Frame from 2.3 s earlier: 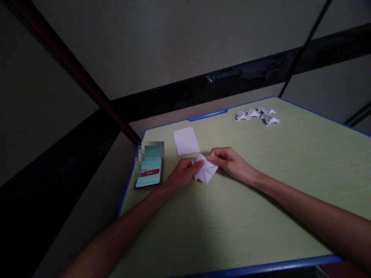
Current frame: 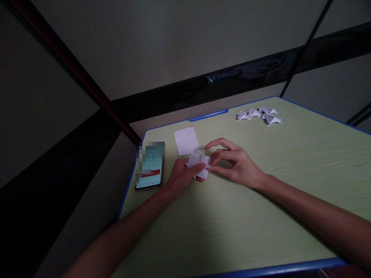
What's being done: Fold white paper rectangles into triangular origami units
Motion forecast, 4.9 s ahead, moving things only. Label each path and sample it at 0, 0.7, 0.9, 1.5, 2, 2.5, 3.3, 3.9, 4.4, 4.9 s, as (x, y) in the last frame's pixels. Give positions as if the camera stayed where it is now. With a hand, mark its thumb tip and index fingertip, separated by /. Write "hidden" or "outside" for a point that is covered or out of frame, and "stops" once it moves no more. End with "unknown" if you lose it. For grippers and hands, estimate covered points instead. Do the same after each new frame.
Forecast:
partly folded white origami paper: (199, 164) (197, 162) (197, 162) (197, 162) (200, 164) (200, 164) (204, 159) (205, 166) stops
left hand: (207, 165)/(205, 170) (205, 161)/(204, 165) (204, 161)/(203, 163) (206, 162)/(204, 164) (208, 164)/(207, 165) (206, 166)/(205, 165) (197, 163)/(199, 153) (197, 171)/(209, 177) (198, 174)/(209, 181) (200, 173)/(209, 178)
right hand: (210, 168)/(213, 171) (208, 164)/(211, 169) (209, 164)/(211, 169) (209, 166)/(212, 169) (207, 163)/(211, 170) (205, 166)/(211, 170) (214, 164)/(213, 168) (210, 177)/(209, 177) (210, 178)/(208, 181) (213, 172)/(212, 178)

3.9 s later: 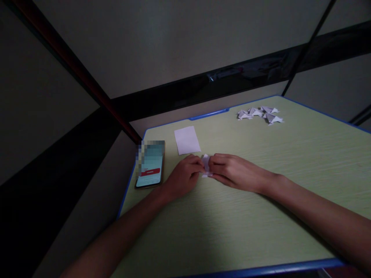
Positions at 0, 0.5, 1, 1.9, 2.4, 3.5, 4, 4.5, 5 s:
right hand: (211, 176)/(209, 176) (210, 177)/(208, 180) (214, 171)/(213, 177) (210, 169)/(211, 174) (209, 168)/(211, 174) (213, 172)/(215, 174) stops

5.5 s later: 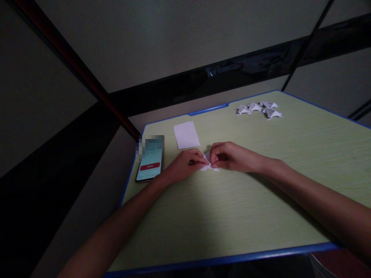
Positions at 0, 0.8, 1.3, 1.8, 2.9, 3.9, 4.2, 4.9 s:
left hand: (204, 166)/(211, 167) (203, 165)/(210, 168) (204, 165)/(210, 168) (203, 166)/(209, 167) (198, 167)/(208, 173) (201, 159)/(198, 160) (201, 161)/(200, 159) (201, 161)/(202, 162)
right hand: (213, 167)/(215, 168) (209, 166)/(212, 168) (209, 165)/(211, 167) (205, 166)/(211, 166) (212, 167)/(215, 168) (226, 171)/(206, 166) (225, 171)/(206, 166) (222, 172)/(204, 166)

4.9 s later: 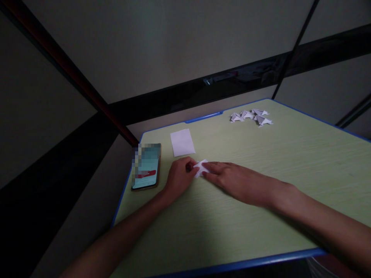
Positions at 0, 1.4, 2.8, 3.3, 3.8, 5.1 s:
partly folded white origami paper: (201, 168) (202, 168) (204, 168) (203, 169) (204, 169) (210, 169)
left hand: (197, 168)/(197, 169) (200, 173)/(203, 176) (198, 182)/(207, 175) (196, 185)/(206, 175) (191, 191)/(202, 178) (206, 199)/(211, 175)
right hand: (216, 179)/(199, 174) (221, 177)/(203, 174) (220, 177)/(202, 173) (218, 175)/(202, 173) (220, 174)/(203, 175) (212, 168)/(209, 160)

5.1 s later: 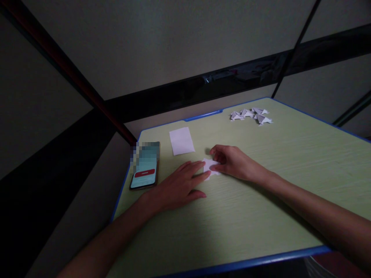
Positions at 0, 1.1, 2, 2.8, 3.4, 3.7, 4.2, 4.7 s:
left hand: (206, 198)/(211, 174) (207, 188)/(209, 173) stops
right hand: (212, 167)/(209, 158) (215, 165)/(212, 162) (218, 166)/(211, 158) (218, 166)/(211, 162) (216, 167)/(209, 164) (215, 168)/(208, 165) (216, 168)/(213, 171) (217, 170)/(212, 171)

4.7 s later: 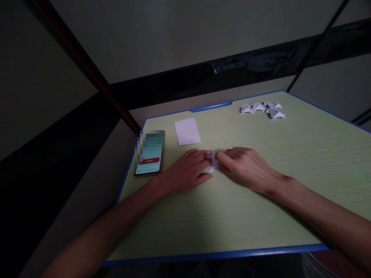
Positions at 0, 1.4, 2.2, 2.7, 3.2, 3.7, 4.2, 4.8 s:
partly folded white origami paper: (213, 161) (215, 161) (216, 160) (215, 160) (215, 160) (214, 159) (209, 158) (209, 149)
left hand: (212, 178)/(214, 164) (218, 197)/(220, 164) (216, 194)/(219, 164) (215, 190)/(218, 163) (214, 187)/(218, 163) (211, 181)/(219, 163) (204, 162)/(203, 163) (208, 156)/(205, 156)
right hand: (223, 162)/(218, 163) (231, 162)/(225, 161) (228, 159)/(221, 157) (231, 159)/(219, 159) (237, 164)/(226, 166) (221, 160)/(221, 158) (219, 161)/(218, 159) (209, 158)/(216, 156)

